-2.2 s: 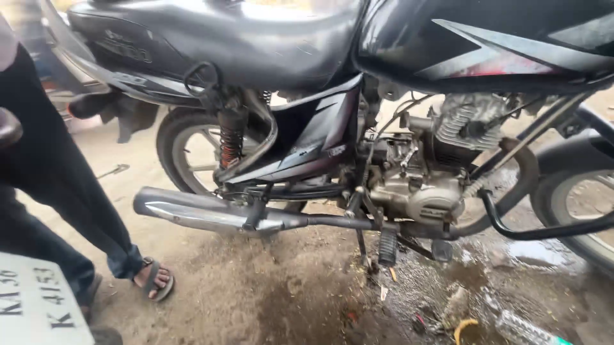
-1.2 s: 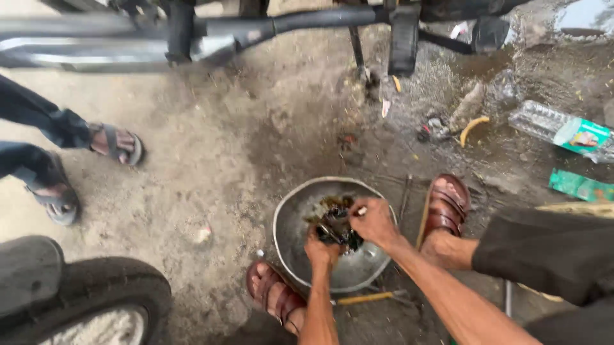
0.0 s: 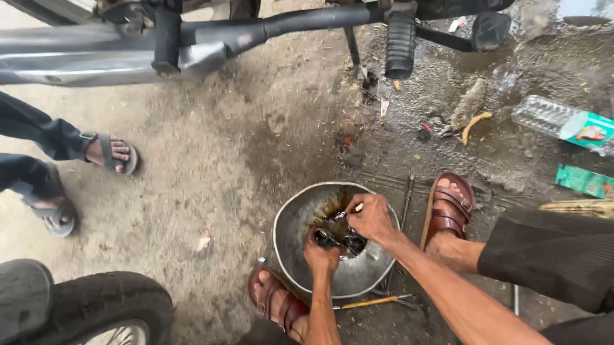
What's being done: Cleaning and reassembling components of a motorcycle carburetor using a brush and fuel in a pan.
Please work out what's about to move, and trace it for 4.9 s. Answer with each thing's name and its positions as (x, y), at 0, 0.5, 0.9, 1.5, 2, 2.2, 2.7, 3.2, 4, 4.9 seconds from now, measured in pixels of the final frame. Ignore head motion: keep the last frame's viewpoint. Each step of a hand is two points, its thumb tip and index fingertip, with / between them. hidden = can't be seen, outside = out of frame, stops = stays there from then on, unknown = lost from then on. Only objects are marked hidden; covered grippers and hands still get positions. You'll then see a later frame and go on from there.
metal carburetor body: (327, 239) (325, 233) (326, 237) (330, 237) (324, 238) (324, 245) (321, 247) (327, 248) (323, 237) (336, 260)
paintbrush with red white-tipped handle: (347, 214) (365, 197) (344, 211) (349, 221) (383, 229) (377, 237) (375, 243) (364, 225) (377, 234) (367, 276)
left hand: (346, 250)/(315, 227) (344, 245)/(313, 227) (338, 244)/(314, 226) (348, 253)/(323, 224) (327, 248)/(307, 231) (292, 254)/(305, 232) (304, 247)/(313, 225) (312, 238)/(315, 230) (305, 233)/(307, 223) (295, 241)/(334, 238)
right hand: (351, 216)/(348, 211) (366, 199)/(361, 194) (352, 208)/(348, 206) (353, 221)/(350, 216) (382, 229)/(382, 224) (381, 239)/(381, 236) (376, 247)/(377, 242) (366, 225)/(365, 218) (379, 235)/(382, 229) (379, 255)/(362, 238)

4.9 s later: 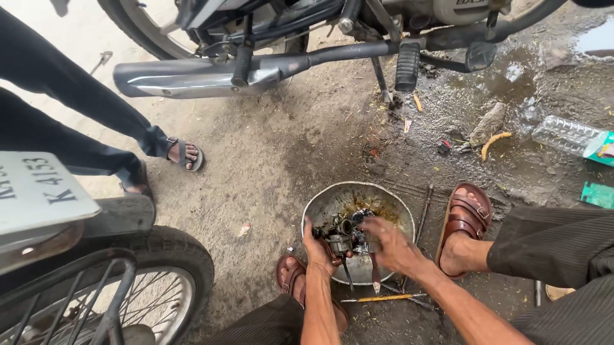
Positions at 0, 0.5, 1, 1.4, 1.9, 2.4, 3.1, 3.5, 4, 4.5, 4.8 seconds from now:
metal carburetor body: (338, 238) (330, 239) (319, 249) (314, 242) (317, 237) (325, 238) (322, 235) (314, 235) (302, 224) (313, 231) (328, 233)
left hand: (305, 216)/(338, 221) (312, 212)/(340, 231) (297, 222)/(333, 238) (287, 212)/(320, 220) (295, 215)/(321, 218) (303, 214)/(320, 215) (301, 206)/(327, 220) (297, 209)/(326, 221) (282, 203)/(304, 205) (291, 212)/(313, 218) (304, 220)/(328, 223)
right hand: (379, 244)/(364, 226) (381, 247)/(343, 240) (374, 240)/(340, 245) (362, 260)/(332, 234) (360, 266)/(332, 232) (358, 283)/(343, 242) (382, 250)/(342, 228) (347, 306)/(332, 239) (353, 239)/(346, 232) (343, 252)/(347, 255) (346, 233)/(359, 244)

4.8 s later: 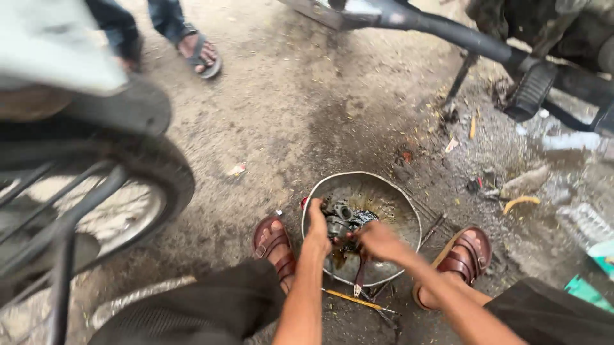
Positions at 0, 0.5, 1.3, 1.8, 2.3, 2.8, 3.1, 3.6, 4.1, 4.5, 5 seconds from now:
metal carburetor body: (339, 220) (367, 236) (370, 255) (369, 257) (373, 272) (371, 275) (379, 273) (367, 273) (377, 277) (372, 259) (370, 261)
left hand: (320, 197)/(342, 211) (345, 213)/(377, 235) (354, 221)/(376, 232) (362, 224)/(379, 232) (374, 231)/(383, 236) (391, 240)/(391, 245) (365, 322)/(387, 239) (346, 296)/(375, 247) (367, 302)/(379, 239) (385, 297)/(383, 230) (371, 297)/(384, 250)
right hand: (355, 229)/(362, 245) (398, 220)/(386, 213) (419, 271)/(381, 254) (419, 276)/(382, 257) (423, 265)/(410, 259) (422, 281)/(421, 290) (465, 235)/(446, 247) outside (451, 285)/(442, 300) (454, 259)/(446, 292) outside/(387, 329)

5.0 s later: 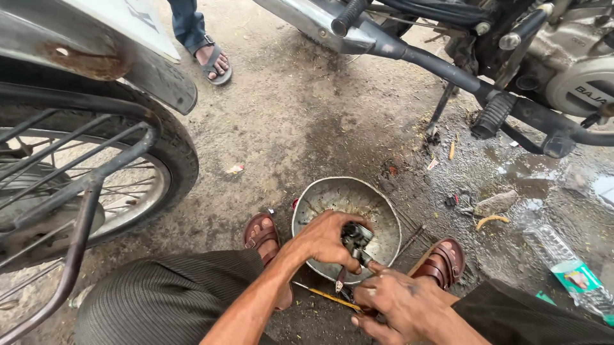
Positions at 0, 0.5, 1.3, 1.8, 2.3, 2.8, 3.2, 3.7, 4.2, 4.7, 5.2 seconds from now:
metal carburetor body: (356, 241) (360, 243) (359, 255) (363, 238) (355, 231) (351, 236) (355, 234) (371, 221) (362, 214) (359, 212) (345, 224)
left hand: (354, 269)/(368, 234) (357, 290)/(375, 213) (343, 275)/(369, 236) (375, 275)/(374, 220) (363, 255)/(363, 217) (361, 212)/(359, 220) (363, 221)/(348, 227) (373, 225)/(381, 205) (372, 227)/(362, 183) (356, 232)/(358, 183) (344, 234)/(337, 209)
right hand: (365, 328)/(366, 301) (430, 230)/(426, 256) (372, 306)/(377, 289) (423, 235)/(424, 247) (368, 292)/(385, 288) (376, 259)/(360, 227) (362, 249)/(374, 223) (399, 241)/(395, 227) (380, 255)/(367, 210) (364, 250)/(377, 206) (358, 256)/(354, 246)

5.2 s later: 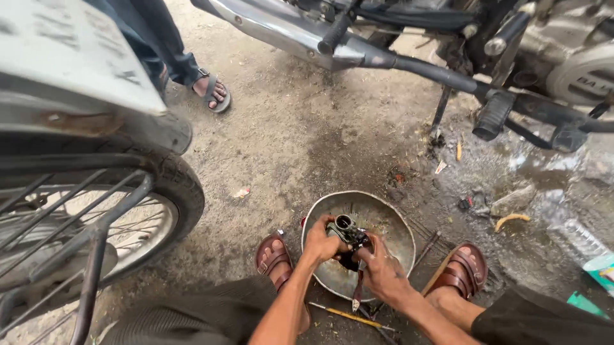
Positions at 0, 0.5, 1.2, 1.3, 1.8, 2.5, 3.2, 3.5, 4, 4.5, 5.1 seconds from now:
metal carburetor body: (346, 233) (338, 230) (336, 231) (337, 238) (340, 237) (344, 244) (342, 247) (342, 244) (340, 245) (341, 235) (340, 228)
paintbrush with red white-tipped handle: (359, 285) (360, 269) (375, 216) (380, 217) (385, 209) (384, 223) (388, 227) (392, 228) (385, 223) (402, 226) (377, 215)
left hand: (347, 244)/(336, 218) (332, 223)/(339, 228) (331, 226)/(339, 231) (330, 224)/(337, 231) (346, 250)/(332, 232) (341, 257)/(331, 233) (340, 261)/(331, 236) (341, 261)/(332, 237) (341, 261)/(333, 237) (344, 241)/(331, 229) (348, 231)/(337, 227)
right hand: (364, 265)/(358, 256) (361, 267)/(351, 261) (369, 233)/(366, 230) (368, 231)/(367, 227) (376, 223)/(376, 220) (376, 239)/(374, 231) (376, 242)/(376, 235) (385, 243)/(384, 238) (379, 238)/(374, 233) (392, 239)/(395, 233) (369, 232)/(365, 227)

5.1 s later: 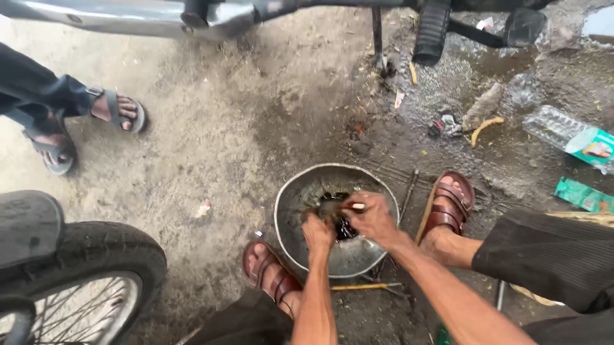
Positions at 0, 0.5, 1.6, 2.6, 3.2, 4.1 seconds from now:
left hand: (331, 211)/(318, 210) (330, 217)/(313, 205) (318, 217)/(304, 212) stops

